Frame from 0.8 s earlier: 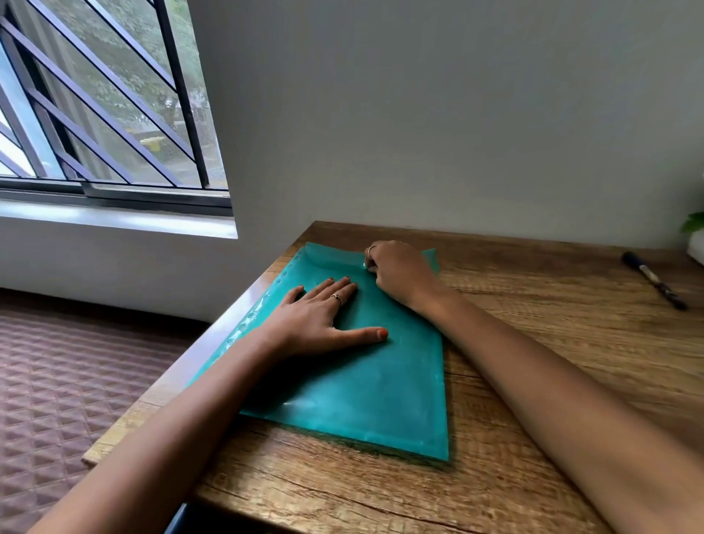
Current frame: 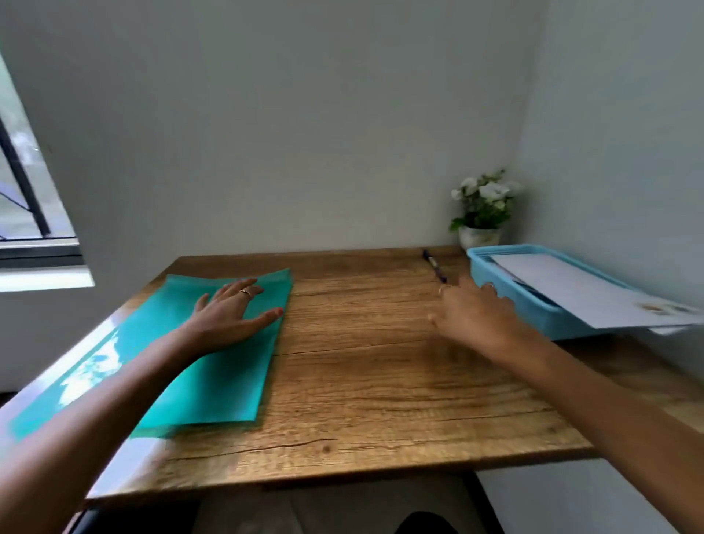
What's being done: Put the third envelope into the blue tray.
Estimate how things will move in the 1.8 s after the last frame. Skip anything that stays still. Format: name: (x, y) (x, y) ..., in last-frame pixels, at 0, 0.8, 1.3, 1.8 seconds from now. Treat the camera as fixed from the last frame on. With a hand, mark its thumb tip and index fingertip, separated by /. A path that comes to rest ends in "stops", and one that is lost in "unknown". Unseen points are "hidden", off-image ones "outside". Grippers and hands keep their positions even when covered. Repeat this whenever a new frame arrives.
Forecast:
left hand: (280, 311)/(264, 285) (327, 285)/(311, 273) (321, 288)/(313, 282) (316, 267)/(313, 246)
right hand: (430, 311)/(441, 301) (408, 268)/(393, 257) (392, 265)/(382, 249) (375, 265)/(369, 261)

